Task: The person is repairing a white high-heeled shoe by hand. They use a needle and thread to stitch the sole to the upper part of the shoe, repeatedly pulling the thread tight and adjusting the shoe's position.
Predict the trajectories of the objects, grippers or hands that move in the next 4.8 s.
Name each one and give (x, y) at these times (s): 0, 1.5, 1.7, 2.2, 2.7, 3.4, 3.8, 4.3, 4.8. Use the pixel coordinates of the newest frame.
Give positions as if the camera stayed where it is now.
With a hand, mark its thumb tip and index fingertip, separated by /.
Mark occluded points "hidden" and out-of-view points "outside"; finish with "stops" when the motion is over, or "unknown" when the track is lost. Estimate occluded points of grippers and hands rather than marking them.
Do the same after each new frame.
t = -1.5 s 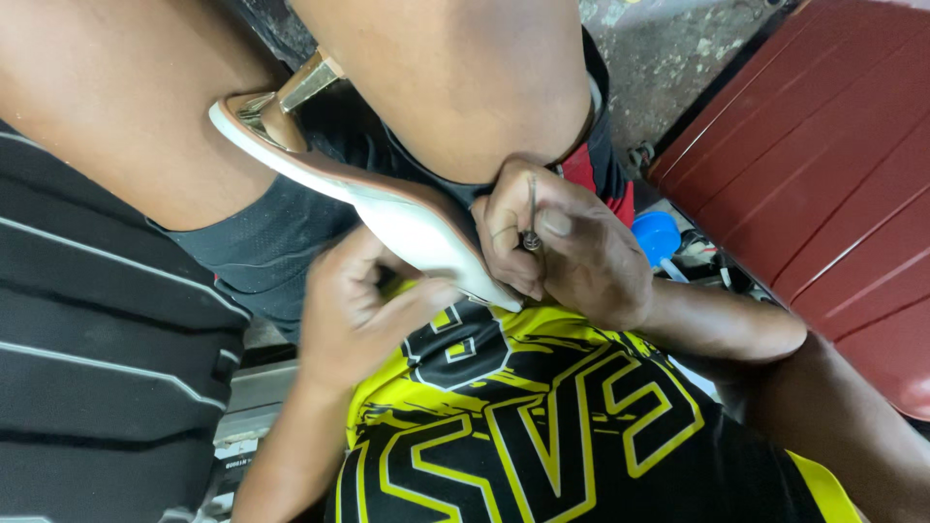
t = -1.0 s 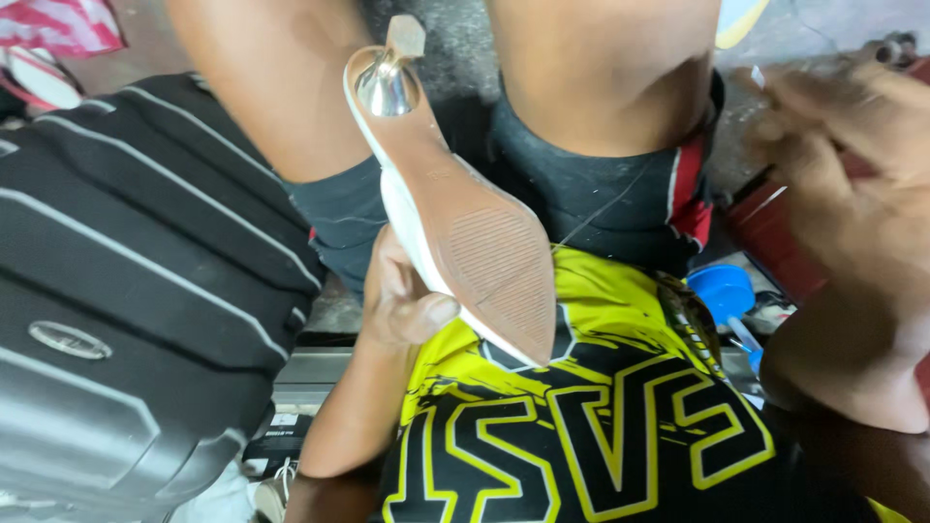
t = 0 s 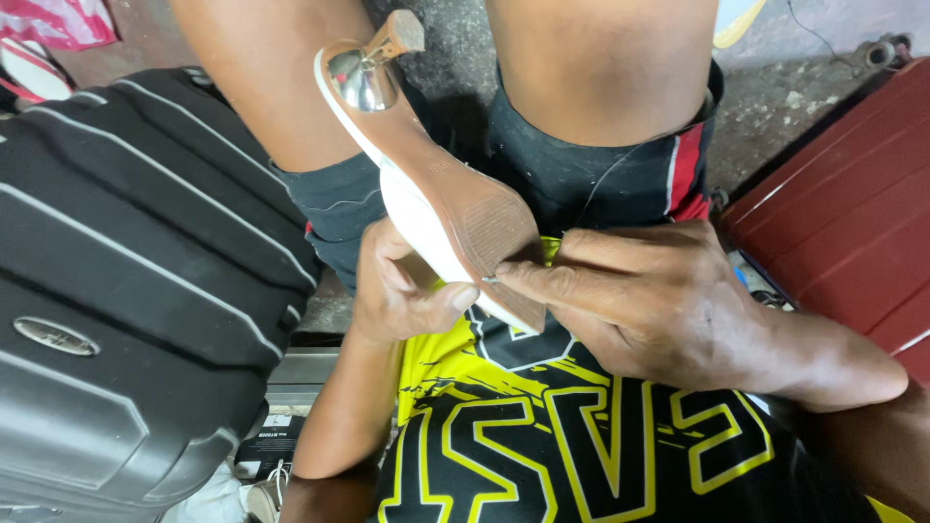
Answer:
white high-heeled shoe: (433, 182) (436, 160) (440, 161) (448, 159) (461, 152) (468, 146) (464, 147) (458, 157) (456, 163)
stitching awl: (494, 279) hidden hidden hidden (574, 223) (568, 217) (570, 218) (562, 225) (561, 230)
thin sewing thread: (599, 186) (599, 186) (599, 186) (599, 186) (413, 211) (466, 237) (481, 221) hidden hidden
left hand: (472, 288)/(474, 248) (518, 240)/(505, 207) (524, 239)/(511, 205) (530, 234)/(516, 207) (308, 211)/(309, 218) (430, 254)/(411, 250) (456, 201)/(471, 201) (499, 230)/(507, 222) (494, 239)/(506, 232)
right hand: (551, 289)/(511, 264) (578, 250)/(550, 215) (577, 260)/(561, 223) (590, 236)/(576, 224) (599, 227)/(583, 218) (618, 226)/(578, 204) (598, 230)/(578, 210) (587, 251)/(575, 216) (599, 254)/(583, 233)

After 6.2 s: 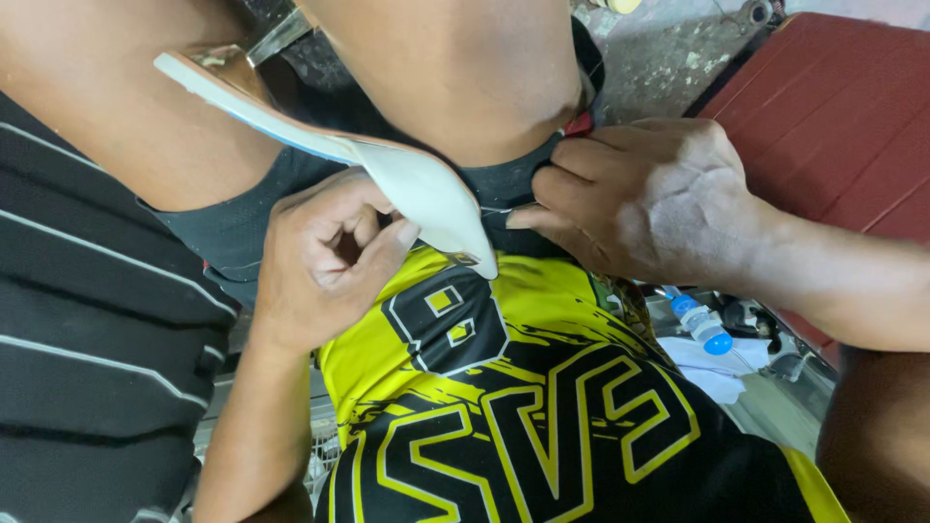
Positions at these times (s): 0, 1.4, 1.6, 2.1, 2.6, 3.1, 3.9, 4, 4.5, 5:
white high-heeled shoe: (360, 153) (335, 186) (316, 203) (295, 200) (310, 193) (305, 195) (312, 194) (312, 190) stops
stitching awl: (501, 211) (547, 266) (581, 262) (560, 264) (540, 265) (520, 267) (495, 256) (495, 253) (497, 251) (502, 249)
thin sewing thread: (487, 212) (484, 267) (507, 276) (464, 212) (453, 232) (447, 228) (459, 152) (461, 144) (454, 145) (291, 247)
left hand: (405, 229)/(405, 204) (449, 298)/(463, 272) (466, 307)/(486, 239) (470, 324)/(429, 195) (495, 307)/(445, 160) (330, 253)/(325, 255) (92, 225)/(71, 281) (214, 245)/(175, 269) (366, 255)/(331, 265) (198, 264)/(185, 262)
right hand: (517, 231)/(583, 206) (516, 282)/(511, 265) (532, 290)/(534, 279) (620, 99)/(626, 77) (513, 260)/(491, 215) (467, 314)/(466, 200) (435, 303)/(415, 204) (437, 300)/(415, 194) (450, 296)/(422, 183) (451, 290)/(423, 184)

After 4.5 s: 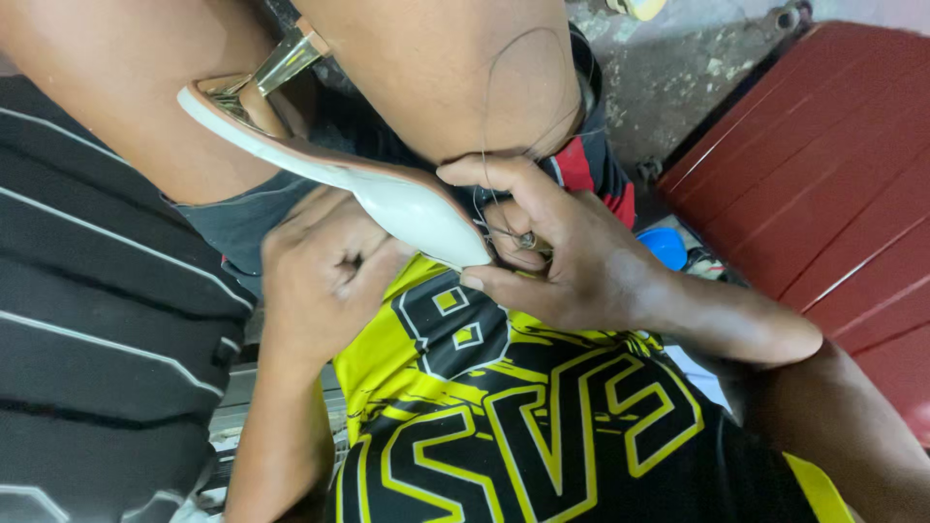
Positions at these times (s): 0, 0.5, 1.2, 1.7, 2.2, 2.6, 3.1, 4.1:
white high-heeled shoe: (356, 177) (358, 176) (354, 176) (354, 176) (354, 181) (357, 197) (361, 175) (332, 211)
stitching awl: (526, 240) (531, 238) hidden hidden (629, 141) (577, 169) (562, 209) (500, 217)
thin sewing thread: (487, 138) (329, 231) (516, 215) (507, 243) (503, 237) (495, 233) (491, 212) (459, 179)
left hand: (400, 242)/(367, 250) (249, 244)/(238, 241) (422, 237)/(412, 220) (398, 234)/(367, 272) (415, 241)/(406, 222) (418, 264)/(411, 243) (471, 255)/(454, 232) (377, 337)/(403, 271)
right hand: (479, 282)/(457, 173) (481, 277)/(457, 174) (567, 288)/(543, 163) (538, 252)/(549, 240) (614, 183)/(598, 213) (518, 209)/(535, 231) (583, 192)/(541, 237) (460, 228)/(439, 174)

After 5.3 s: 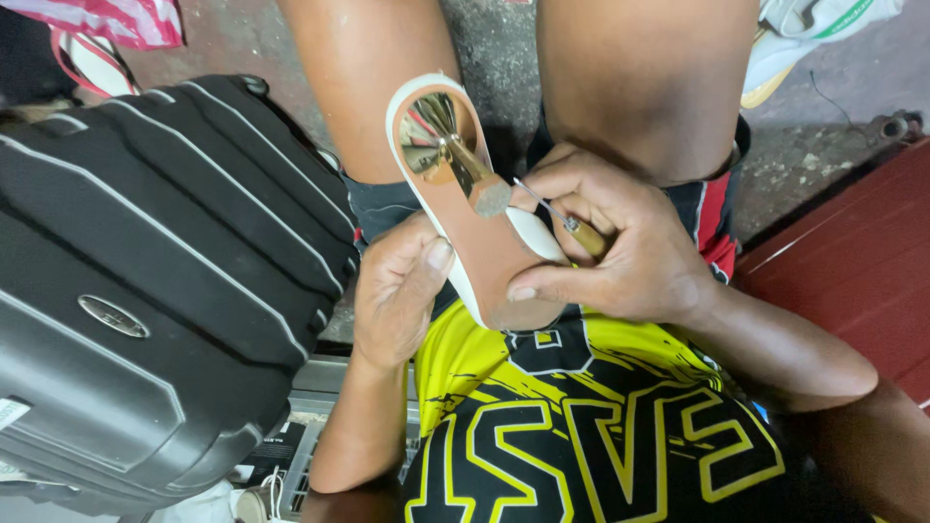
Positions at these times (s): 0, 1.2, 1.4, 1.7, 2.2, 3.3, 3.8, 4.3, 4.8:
white high-heeled shoe: (477, 218) (464, 211) (465, 212) (464, 212) (481, 202) (505, 192) (499, 190) (501, 200) (506, 195)
stitching awl: (574, 227) (510, 289) (496, 307) (497, 302) (531, 280) (574, 263) hidden hidden hidden
left hand: (442, 250)/(474, 226) (454, 306)/(471, 192) (465, 316)/(484, 204) (476, 321)/(490, 219) (510, 296)/(509, 230) (556, 273)/(548, 243) (551, 269)/(542, 235) (552, 273)/(543, 240) (330, 234)/(323, 240)
right hand: (518, 290)/(517, 204) (554, 297)/(535, 270) (553, 318)/(514, 299) (559, 315)/(515, 296) (593, 309)/(551, 276) (627, 286)/(574, 247) (604, 288)/(580, 245) (601, 286)/(603, 268) (611, 262)/(607, 252)

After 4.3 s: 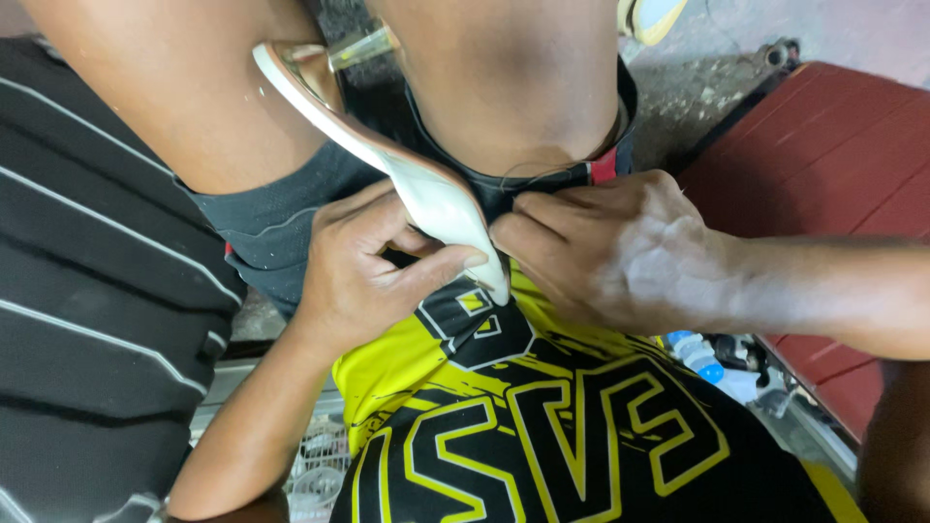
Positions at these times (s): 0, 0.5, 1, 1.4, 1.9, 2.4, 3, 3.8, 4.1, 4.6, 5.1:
white high-heeled shoe: (400, 171) (406, 164) (408, 165) (398, 167) (394, 168) (407, 167) (408, 174) (392, 124) (398, 137) (418, 154) (412, 157)
stitching awl: hidden hidden hidden hidden (498, 243) hidden hidden (606, 218) (577, 220) (566, 231) (571, 216)
thin sewing thread: (516, 177) (516, 177) (389, 273) (530, 169) (534, 165) (535, 168) (535, 223) (534, 201) (536, 213) (524, 242) (495, 240)
left hand: (472, 252)/(457, 215) (170, 243)/(167, 250) (300, 283)/(309, 296) (431, 244)/(439, 223) (442, 252)/(449, 232) (449, 244)/(459, 222) (465, 258)/(447, 227) (471, 201)/(428, 167) (447, 253)/(433, 241) (442, 250)/(444, 240) (493, 257)/(460, 223)
right hand: (527, 261)/(527, 242) (535, 232)/(529, 222) (551, 241)/(517, 229) (537, 242)/(506, 227) (534, 267)/(505, 231) (515, 254)/(543, 236) (574, 224)/(658, 205) (552, 228)/(573, 189) (579, 212)/(589, 171) (522, 258)/(503, 222) (508, 239)/(505, 218)

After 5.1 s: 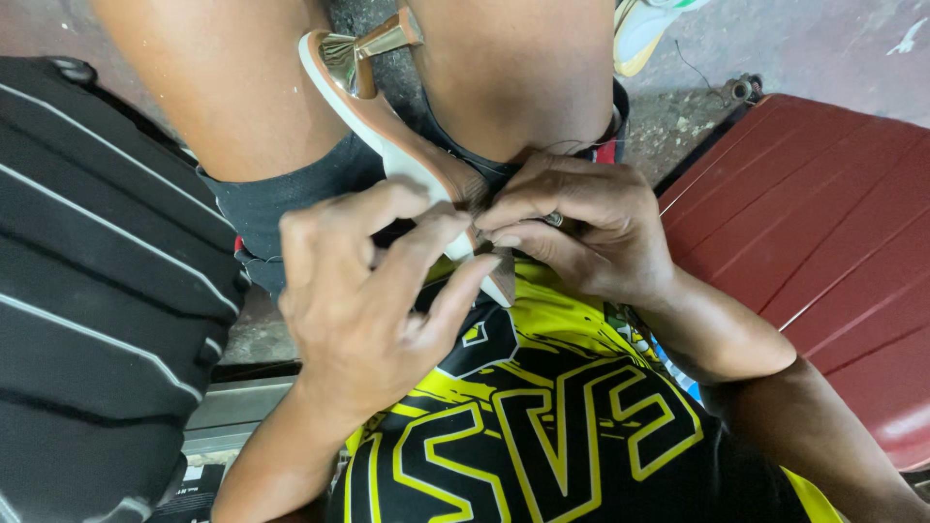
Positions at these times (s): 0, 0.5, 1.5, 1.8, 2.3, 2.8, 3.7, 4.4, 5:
white high-heeled shoe: (404, 157) (412, 160) (408, 159) (409, 156) (410, 164) (404, 169) (402, 163) (407, 174) (388, 181)
stitching awl: (552, 218) (560, 226) (548, 262) hidden hidden hidden (527, 231) (544, 236) (542, 249)
thin sewing thread: (481, 237) (492, 242) (489, 275) (506, 220) (550, 227) (558, 189) (570, 136) (336, 189) (520, 226)
left hand: (479, 254)/(449, 218) (481, 253)/(470, 223) (515, 298)/(525, 179) (523, 288)/(518, 148) (508, 303)/(514, 162) (513, 285)/(485, 145) (398, 250)/(364, 268) (284, 232)/(279, 231) (438, 239)/(432, 222)
right hand: (494, 241)/(491, 220) (507, 247)/(508, 230) (508, 291)/(514, 269) (540, 192)/(552, 177) (670, 167)/(698, 134) unknown

